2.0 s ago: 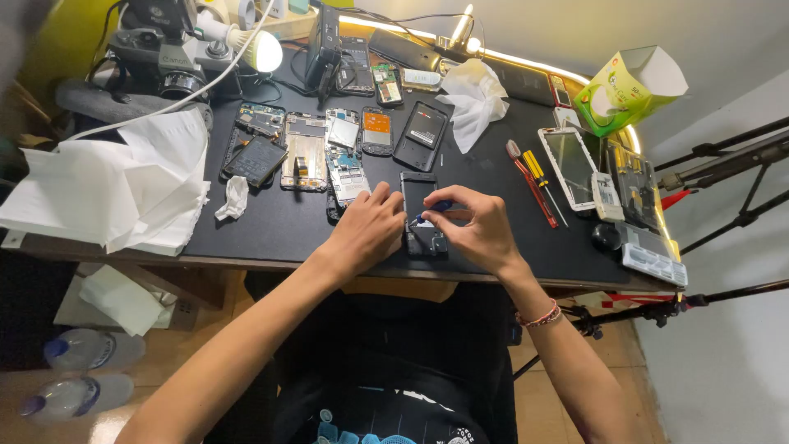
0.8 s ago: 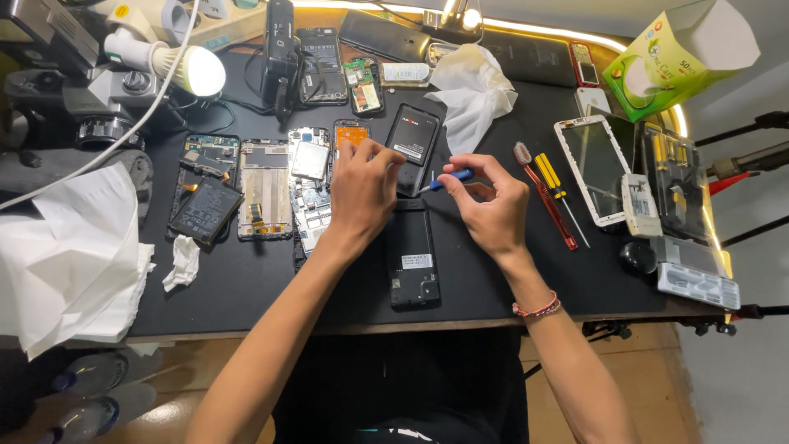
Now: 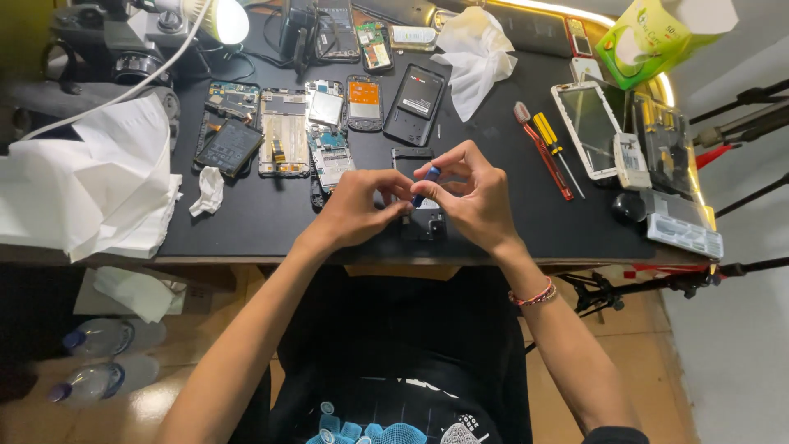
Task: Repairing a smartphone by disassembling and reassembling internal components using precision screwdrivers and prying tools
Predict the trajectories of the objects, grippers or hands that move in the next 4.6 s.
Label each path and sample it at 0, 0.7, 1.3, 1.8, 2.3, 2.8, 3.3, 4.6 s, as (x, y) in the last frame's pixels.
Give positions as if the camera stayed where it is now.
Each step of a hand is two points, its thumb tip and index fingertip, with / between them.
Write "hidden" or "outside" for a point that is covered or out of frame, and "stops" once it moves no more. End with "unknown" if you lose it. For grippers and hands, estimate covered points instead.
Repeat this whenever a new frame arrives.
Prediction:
blue precision screwdriver: (424, 187) (416, 209) (410, 209) (410, 208) (407, 207) (402, 202) (387, 209) (407, 204)
left hand: (406, 208)/(416, 195) (361, 210)/(383, 205) (367, 211)/(386, 211) (371, 211)/(388, 214) (371, 212)/(387, 216) (379, 220)/(391, 213) (399, 229)/(386, 225) (373, 224)/(372, 206)
right hand: (415, 185)/(434, 166) (409, 210)/(424, 193) (400, 210)/(415, 195) (403, 209)/(415, 194) (398, 207)/(410, 195) (394, 207)/(404, 199) (378, 211)/(382, 197) (409, 200)/(409, 184)

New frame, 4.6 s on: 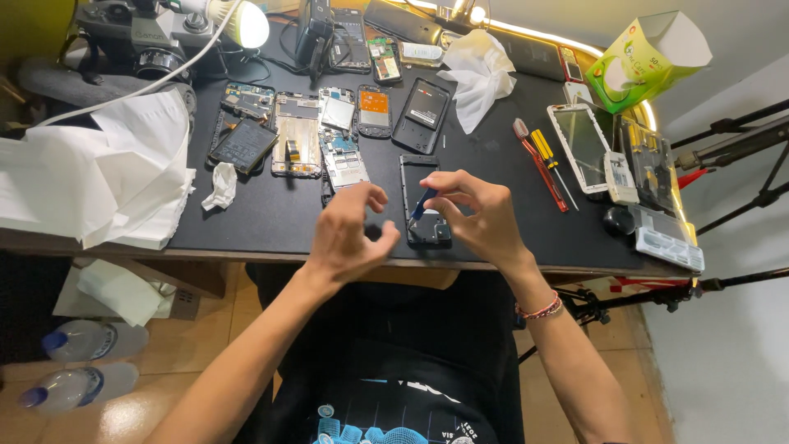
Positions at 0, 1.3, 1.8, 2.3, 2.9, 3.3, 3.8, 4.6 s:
blue precision screwdriver: (423, 203) (420, 180) (401, 149) (397, 142) (379, 136) (390, 135) (393, 142) (388, 153)
left hand: (386, 223)/(386, 205) (411, 219)/(410, 172) (401, 204)/(390, 143) (377, 193)/(355, 133) (375, 185)/(358, 137) (391, 162)/(390, 149) (391, 165)/(385, 153) (388, 177)/(379, 154)
right hand: (425, 199)/(426, 184) (425, 181)/(429, 163) (403, 147)/(406, 131) (408, 137)/(406, 121) (382, 131)/(386, 143) (396, 135)/(392, 135) (392, 142)/(394, 142) (393, 157)/(395, 156)

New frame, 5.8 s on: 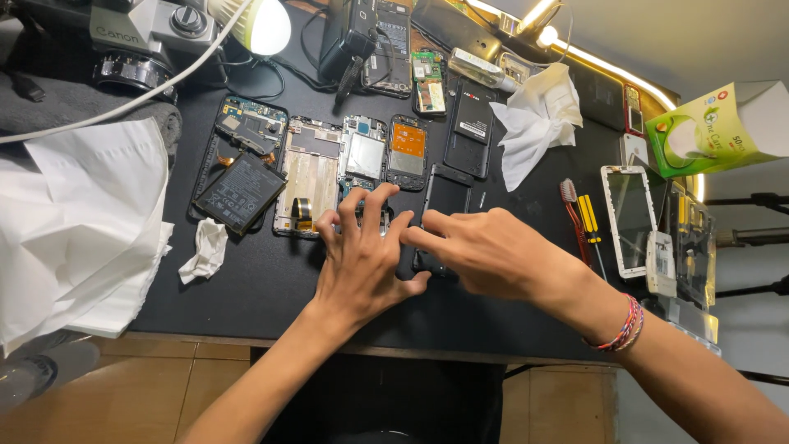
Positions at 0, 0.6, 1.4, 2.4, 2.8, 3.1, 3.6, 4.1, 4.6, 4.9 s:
blue precision screwdriver: (425, 250) (428, 246) hidden (445, 232) (447, 234) (473, 232) (475, 230) (484, 233) (475, 237) (475, 238)
left hand: (416, 271)/(403, 217) (416, 272)/(404, 213) (420, 272)/(401, 225) (422, 270)/(396, 241) (422, 271)/(403, 235) (411, 254)/(411, 242) (411, 246)/(413, 249) (414, 235)/(410, 240) (414, 242)/(414, 243) (420, 245)/(419, 245)
right hand: (446, 248)/(416, 237) (420, 254)/(425, 230) (428, 244)/(423, 227) (438, 249)/(418, 236) (450, 234)/(436, 225) (476, 230)/(464, 217) (492, 228)/(488, 219) (492, 227)/(490, 220) (482, 232)/(481, 225) (483, 233)/(480, 226)

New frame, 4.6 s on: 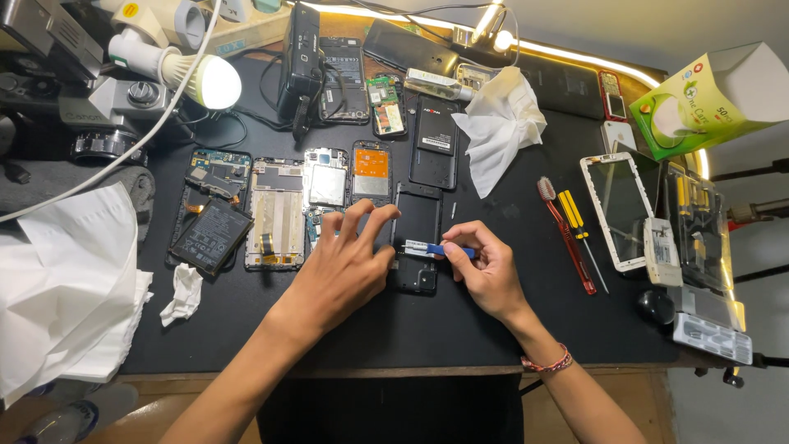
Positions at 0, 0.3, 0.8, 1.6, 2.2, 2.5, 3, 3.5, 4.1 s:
blue precision screwdriver: (440, 250) (439, 252) (438, 252) (437, 253) (485, 207) (490, 203) (484, 208) (455, 243) (422, 274)
left hand: (375, 263)/(374, 264) (382, 265)/(379, 266) (385, 261)/(378, 269) (383, 267)/(376, 261) (456, 214)/(444, 211) (452, 182)/(446, 182) (420, 177)/(426, 179) (374, 256)/(381, 258) (367, 299)/(367, 258)
right hand: (446, 245)/(445, 238) (445, 246)/(443, 239) (444, 246)/(441, 241) (445, 247)/(442, 242) (502, 218)/(497, 210) (506, 216)/(502, 206) (502, 220)/(497, 209) (452, 249)/(456, 234) (417, 273)/(416, 264)

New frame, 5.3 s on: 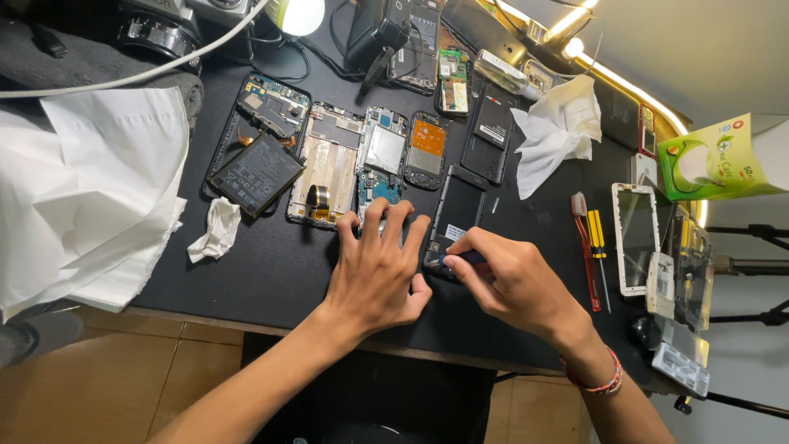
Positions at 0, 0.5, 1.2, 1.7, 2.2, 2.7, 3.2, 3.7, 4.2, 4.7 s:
blue precision screwdriver: (461, 258) hidden hidden hidden hidden hidden hidden hidden hidden (456, 278)
left hand: (407, 280)/(422, 220) (410, 281)/(425, 221) (409, 281)/(427, 222) (413, 283)/(428, 221) (414, 282)/(429, 222) (414, 283)/(430, 221) (415, 280)/(424, 232) (418, 278)/(436, 234) (420, 276)/(434, 239) (432, 275)/(445, 251)
right hand: (450, 261)/(452, 257) (434, 262)/(444, 267) (439, 254)/(442, 253) (440, 266)/(443, 267) (444, 270)/(441, 272) (456, 266)/(445, 273) (447, 276)/(438, 270) (448, 277)/(437, 268) (440, 274)/(438, 258) (467, 279)/(468, 265)

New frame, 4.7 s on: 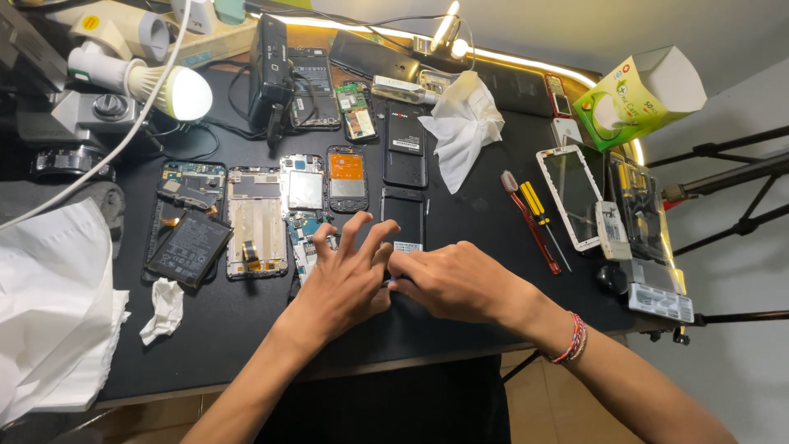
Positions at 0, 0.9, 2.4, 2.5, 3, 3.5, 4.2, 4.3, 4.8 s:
blue precision screwdriver: (390, 284) hidden hidden hidden (481, 260) hidden hidden hidden (489, 258)
opened black phone body with white label: (403, 237) (501, 228) stops
left hand: (378, 287)/(379, 262) (469, 276)/(478, 224) (461, 293)/(447, 239) stops
right hand: (399, 281)/(398, 268) (499, 257)/(500, 256) (475, 262)/(491, 248) (479, 260)/(485, 252) (488, 268)/(479, 254) (498, 261)/(480, 252) (486, 260)/(485, 248) (502, 264)/(483, 250) (483, 272)/(480, 243)

